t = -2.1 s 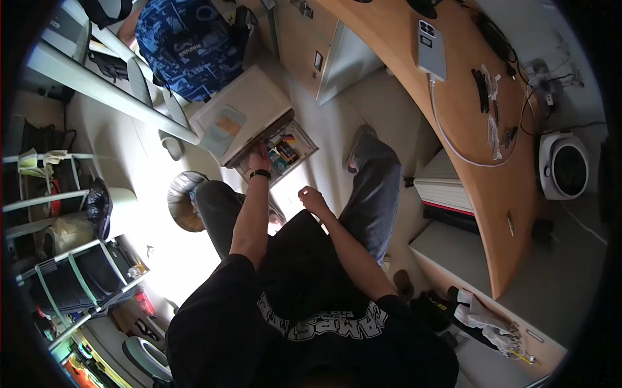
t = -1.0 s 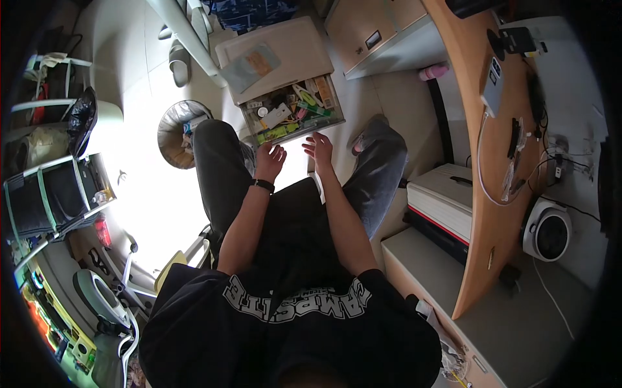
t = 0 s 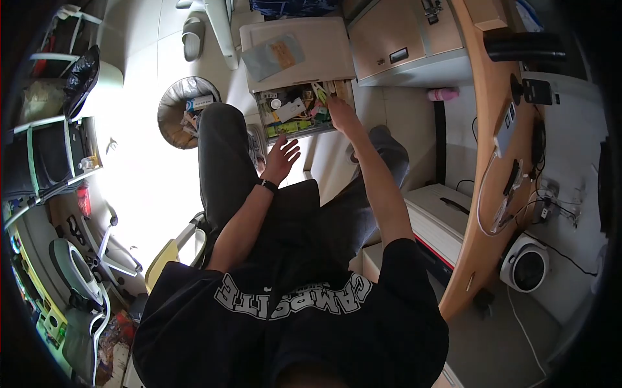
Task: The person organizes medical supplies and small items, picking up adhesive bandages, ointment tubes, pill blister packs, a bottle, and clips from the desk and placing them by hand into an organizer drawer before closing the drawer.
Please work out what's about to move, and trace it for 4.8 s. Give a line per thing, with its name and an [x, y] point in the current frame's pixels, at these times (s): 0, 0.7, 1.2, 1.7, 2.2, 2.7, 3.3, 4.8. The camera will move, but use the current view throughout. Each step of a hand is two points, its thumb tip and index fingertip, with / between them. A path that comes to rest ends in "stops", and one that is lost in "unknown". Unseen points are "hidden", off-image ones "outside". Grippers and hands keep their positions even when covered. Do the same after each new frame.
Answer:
clear top organizer drawer: [303, 109] [303, 109] [305, 93] [302, 89] [302, 89] [306, 96] [304, 110] [304, 110]
small green bottle: [324, 110] [323, 108] [352, 123] [329, 108] [327, 111] [333, 113] stops
left hand: [282, 137]/[288, 139] [283, 136]/[289, 138] [275, 98]/[286, 98] [272, 91]/[281, 91] [272, 91]/[279, 91] [281, 111]/[283, 111] [284, 140]/[287, 141] [287, 141]/[289, 142]
right hand: [334, 110]/[331, 101] [330, 114]/[326, 104] [361, 116]/[351, 107] [321, 111]/[324, 106] [331, 113]/[334, 107] [351, 126]/[355, 121] [314, 124]/[310, 117] [310, 123]/[311, 116]

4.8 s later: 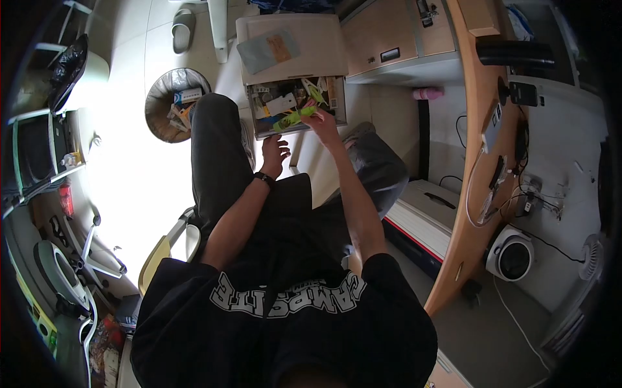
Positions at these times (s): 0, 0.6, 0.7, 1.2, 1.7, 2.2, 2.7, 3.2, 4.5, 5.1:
clear top organizer drawer: [295, 105] [295, 105] [295, 105] [295, 105] [295, 105] [295, 105] [295, 105] [296, 81] stops
clear second organizer drawer: hidden hidden hidden hidden hidden hidden hidden [306, 108] [298, 85] [298, 85]
lime green tube: [294, 118] [282, 122] [277, 123] [276, 123] [276, 123] [276, 123] [276, 123] hidden hidden hidden
small white box with dark side: [281, 104] [281, 104] [281, 104] [281, 104] [278, 106] [327, 109] [348, 138] [343, 140] [327, 146] [319, 156]
left hand: [279, 135]/[280, 136] [278, 135]/[280, 136] [278, 135]/[279, 136] [277, 135]/[279, 135] [277, 135]/[279, 135] [298, 143]/[303, 145] [290, 132]/[299, 128] [295, 101]/[298, 90] [277, 109]/[279, 108] [266, 98]/[265, 99]
right hand: [303, 117]/[304, 110] [289, 116]/[295, 114] [286, 117]/[295, 114] [289, 118]/[296, 111] [287, 110]/[281, 97] [334, 110]/[319, 106] [369, 141]/[353, 131] [363, 139]/[345, 133] [342, 139]/[327, 137] [334, 148]/[321, 147]

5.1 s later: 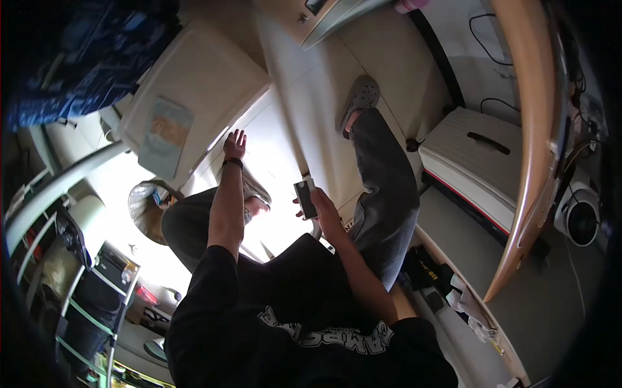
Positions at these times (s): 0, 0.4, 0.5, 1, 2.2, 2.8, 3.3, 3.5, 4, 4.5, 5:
clear top organizer drawer: [217, 140] [217, 140] [217, 140] [217, 140] [217, 140] [217, 140] [217, 140] [215, 129] [220, 125] [242, 146] [242, 146]
small clear lower drawer: [224, 144] [226, 139] hidden hidden hidden hidden [215, 161] hidden hidden hidden hidden
small white box with dark side: [307, 199] [308, 191] [297, 161] [194, 156] [200, 153] [261, 137] [362, 223] [356, 225] [342, 228] [312, 192] [313, 188]
left hand: [230, 133]/[232, 131] [230, 126]/[231, 123] [231, 126]/[231, 124] [228, 139]/[228, 137] [226, 138]/[228, 134] [213, 142]/[215, 136] [218, 154]/[220, 142] [212, 148]/[212, 136] [219, 135]/[219, 126] [278, 178]/[278, 173] [274, 150]/[288, 130]
right hand: [315, 192]/[302, 192] [309, 187]/[303, 180] [285, 168]/[288, 149] [204, 146]/[193, 141] [206, 143]/[186, 139] [251, 163]/[256, 140] [374, 230]/[357, 220] [364, 233]/[354, 221] [352, 243]/[349, 220] [323, 198]/[322, 179] [326, 205]/[321, 187]

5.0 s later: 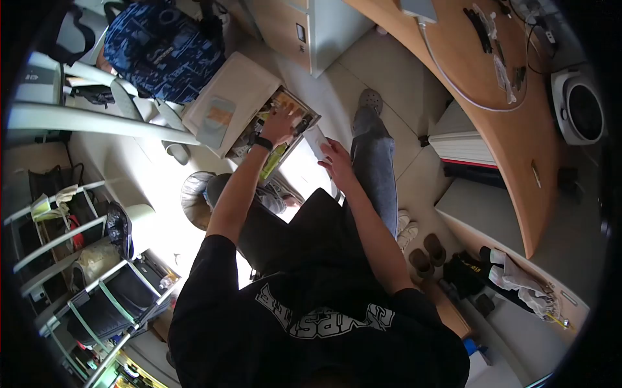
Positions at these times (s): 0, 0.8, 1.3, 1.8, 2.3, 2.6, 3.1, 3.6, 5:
small white box with dark side: [318, 143] [307, 118] [304, 112] [281, 115] [285, 120] stops
bunch of long black and white hair clips: [487, 36] [487, 36] [487, 36] [487, 36] [487, 36] [487, 36] [487, 36] [484, 29] [498, 12]
left hand: [291, 125]/[298, 109] [289, 121]/[288, 109] [284, 124]/[280, 112] [269, 148]/[259, 136] [281, 150]/[274, 139] [287, 156]/[281, 145] [284, 166]/[284, 153] [286, 166]/[285, 153] [289, 157]/[286, 145]
right hand: [324, 146]/[323, 140] [311, 123]/[317, 116] [308, 119]/[314, 115] [285, 119]/[290, 111] [296, 126]/[297, 119] [318, 144]/[318, 135] [513, 94]/[517, 92] [500, 24]/[503, 14] outside

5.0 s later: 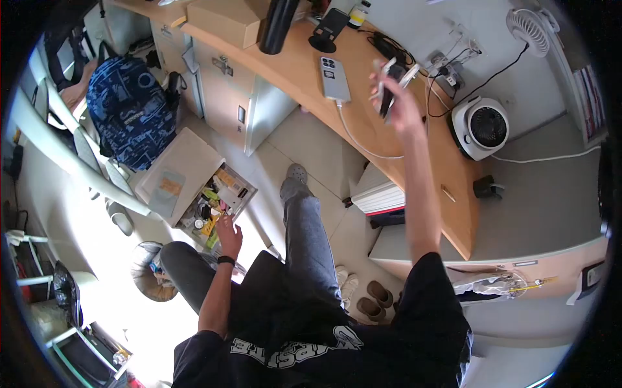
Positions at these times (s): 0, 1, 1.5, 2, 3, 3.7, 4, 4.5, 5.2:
bunch of long black and white hair clips: [393, 86] [256, 229] [267, 219] [245, 184] [240, 184] [204, 209] stops
left hand: [235, 224]/[233, 213] [252, 212]/[257, 213] [246, 240]/[244, 240] [238, 233]/[238, 235] [250, 225]/[250, 227] [204, 230]/[204, 229] [201, 234]/[198, 230] [203, 232]/[199, 227] [215, 223]/[215, 208]
right hand: [383, 78]/[378, 69] [250, 228]/[244, 231] [261, 215]/[253, 214] [236, 179]/[229, 181] [231, 184]/[225, 178] [204, 218]/[203, 215] [205, 221]/[205, 220] [224, 197]/[216, 203] [459, 216]/[460, 209]

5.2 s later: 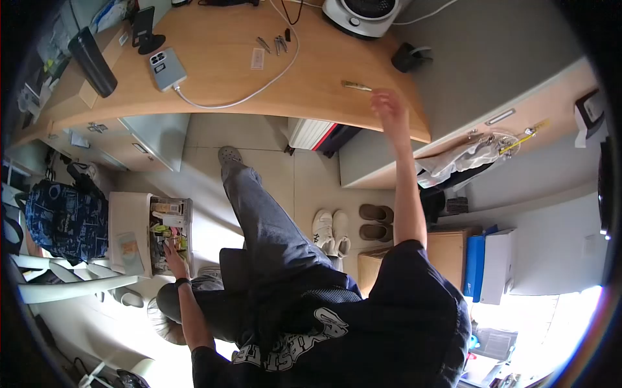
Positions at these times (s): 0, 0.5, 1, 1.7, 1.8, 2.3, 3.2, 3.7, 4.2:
clear top organizer drawer: [170, 236] [170, 236] [170, 236] [170, 236] [170, 236] [170, 237] [154, 235] [148, 242] [148, 242]
gold metal hair clip: [357, 86] [342, 68] [289, 36] hidden hidden hidden [248, 62] [173, 220] [189, 243]
bunch of small metal and black clips: [278, 43] [278, 43] [278, 43] [267, 37] [268, 32] [290, 34] [245, 61] [171, 221] [183, 244]
left hand: [177, 251]/[168, 239] [179, 257]/[171, 252] [177, 258]/[168, 252] [173, 260]/[166, 255] [174, 260]/[167, 255] [203, 258]/[199, 248] [173, 239]/[159, 231] [160, 215]/[169, 204] [171, 239]/[174, 234]
right hand: [375, 104]/[371, 96] [343, 74]/[345, 69] [283, 34]/[290, 28] [269, 40]/[275, 47] [274, 38]/[279, 44] [284, 35]/[293, 39] [241, 60]/[245, 69] [175, 222]/[179, 213] [186, 244]/[181, 235]

